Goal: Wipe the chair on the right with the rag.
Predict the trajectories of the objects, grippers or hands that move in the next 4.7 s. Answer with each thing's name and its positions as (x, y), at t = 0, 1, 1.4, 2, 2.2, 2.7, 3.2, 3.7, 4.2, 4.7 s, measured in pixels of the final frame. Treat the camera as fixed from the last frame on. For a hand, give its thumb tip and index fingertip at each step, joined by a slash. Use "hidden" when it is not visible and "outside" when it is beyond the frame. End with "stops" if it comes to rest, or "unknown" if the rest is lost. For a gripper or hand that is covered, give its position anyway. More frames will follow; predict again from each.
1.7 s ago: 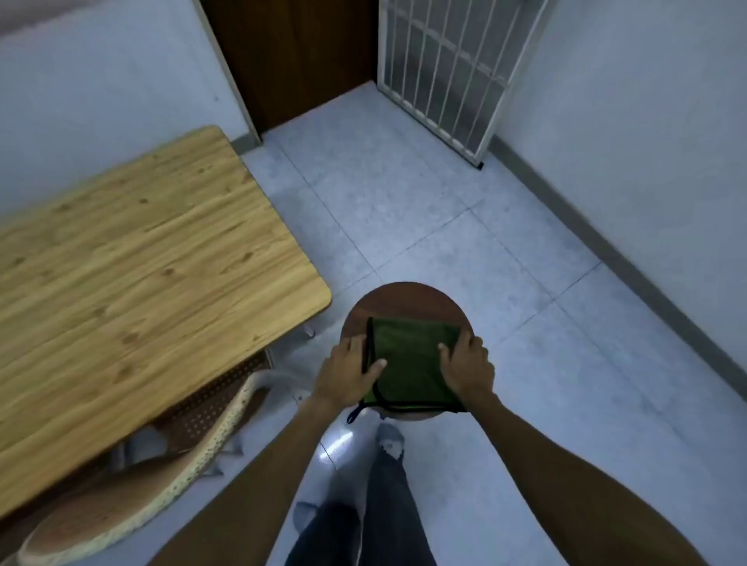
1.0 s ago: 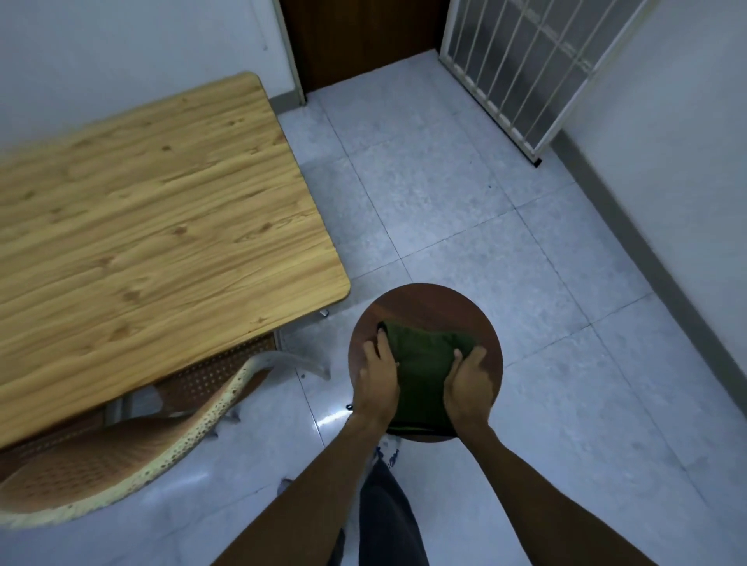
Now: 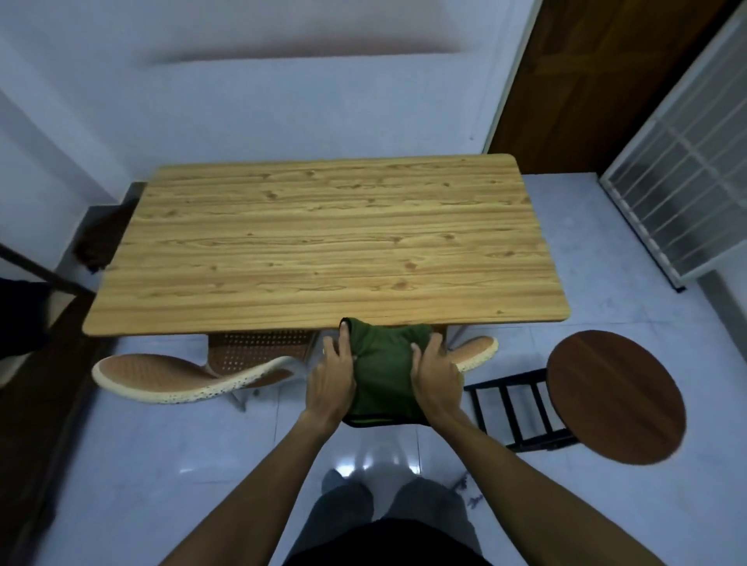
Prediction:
green rag with black trim: (384, 372) (344, 358) (329, 350) (409, 369) (392, 369) (410, 371) (456, 359) (472, 343) (460, 356) (455, 361)
left hand: (345, 365)/(338, 328) (298, 360)/(297, 337) (283, 368)/(283, 342) (352, 392)/(341, 359) (361, 395)/(341, 357) (369, 395)/(355, 360) (378, 396)/(360, 357) (379, 395)/(360, 357) (385, 387)/(359, 359) (392, 356)/(372, 333)
right hand: (416, 345)/(428, 348) (331, 372)/(317, 347) (322, 359)/(321, 348) (404, 388)/(402, 357) (373, 389)/(381, 355) (396, 365)/(440, 354) (457, 347)/(492, 333) (478, 330)/(478, 339) (441, 363)/(465, 347) (447, 349)/(484, 341)

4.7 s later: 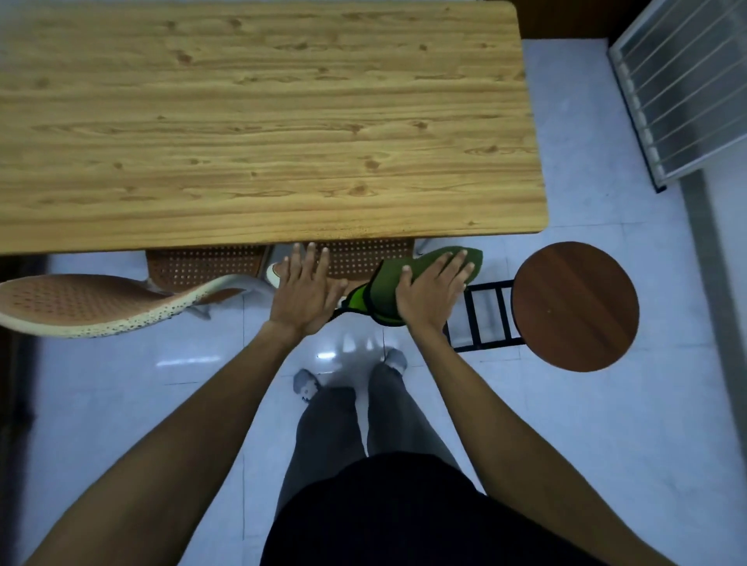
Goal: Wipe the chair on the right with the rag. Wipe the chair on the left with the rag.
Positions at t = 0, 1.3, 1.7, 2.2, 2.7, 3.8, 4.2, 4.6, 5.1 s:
green rag with black trim: (414, 284) (436, 274) (430, 266) (428, 281) (418, 277) (340, 280) (385, 269) (388, 286) (381, 291)
left hand: (343, 280)/(322, 252) (341, 274)/(315, 251) (332, 315)/(309, 276) (337, 313)/(308, 279) (344, 312)/(309, 284) (357, 326)/(311, 276) (354, 323)/(309, 272) (356, 325)/(305, 275) (339, 335)/(310, 269)
right hand: (407, 270)/(449, 259) (430, 263)/(448, 251) (443, 247)/(440, 251) (404, 282)/(431, 265) (387, 278)/(387, 269) (320, 274)/(325, 273) (392, 274)/(401, 265) (374, 322)/(372, 274) (404, 313)/(371, 285)

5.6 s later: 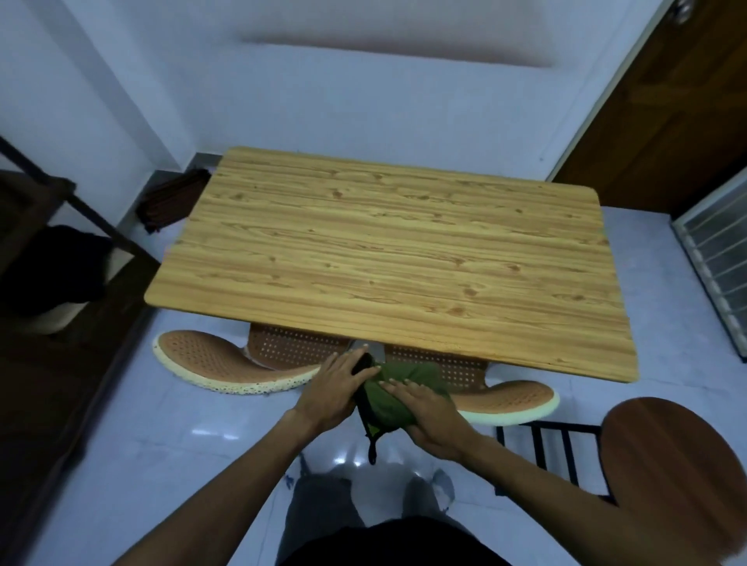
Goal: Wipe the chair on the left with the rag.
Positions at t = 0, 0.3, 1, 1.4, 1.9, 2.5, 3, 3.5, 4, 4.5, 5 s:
green rag with black trim: (398, 393) (295, 387) (294, 385) (296, 386) (285, 386) (210, 378) (165, 360) (146, 346) (148, 353) (157, 365) (230, 378)
left hand: (354, 395)/(373, 368) (253, 387)/(279, 366) (260, 405)/(270, 365) (264, 406)/(276, 361) (223, 409)/(241, 365) (147, 399)/(170, 352) (127, 373)/(137, 325) (127, 391)/(135, 343) (128, 386)/(131, 341) (109, 394)/(125, 346) (117, 390)/(144, 344)
right hand: (398, 416)/(384, 380) (283, 425)/(287, 374) (303, 358)/(310, 352) (304, 365)/(317, 358) (295, 362)/(312, 363) (212, 399)/(195, 368) (147, 356)/(162, 330) (148, 340)/(170, 331) (138, 342)/(151, 324) (158, 380)/(155, 345) (216, 402)/(219, 373)

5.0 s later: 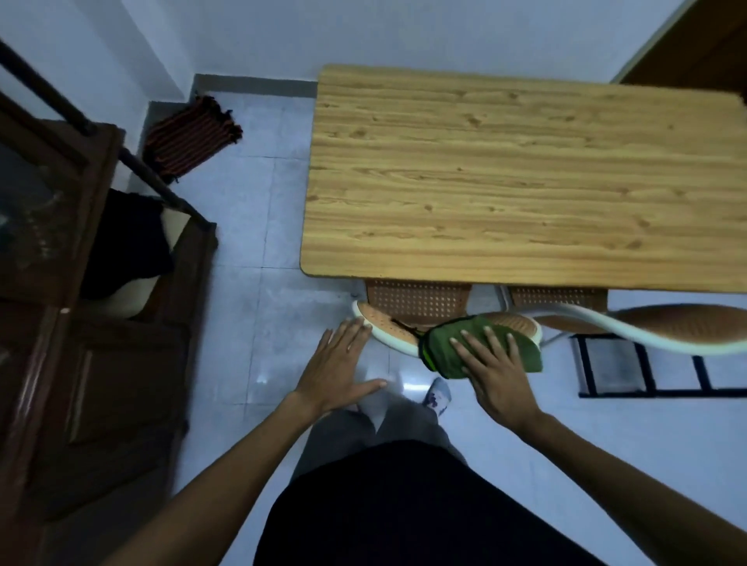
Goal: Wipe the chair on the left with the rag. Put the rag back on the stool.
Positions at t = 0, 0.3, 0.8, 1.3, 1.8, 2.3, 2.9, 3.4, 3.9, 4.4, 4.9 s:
green rag with black trim: (476, 347) (420, 347) (512, 337) (403, 311) (483, 338) (465, 324) (475, 338) (481, 343) (540, 369) outside outside
left hand: (389, 379)/(366, 324) (390, 381)/(368, 326) (398, 383)/(375, 327) (404, 379)/(374, 329) (404, 377)/(372, 328) (405, 374)/(373, 327) (404, 375)/(372, 327) (396, 377)/(374, 326) (473, 379)/(505, 350) (704, 415)/(741, 417) outside
right hand: (472, 373)/(457, 343) (404, 366)/(396, 333) (508, 318)/(502, 316) (392, 302)/(389, 298) (454, 337)/(446, 330) (454, 331)/(460, 331) (474, 411)/(437, 330) (445, 377)/(442, 329) (543, 415)/(525, 366) outside outside

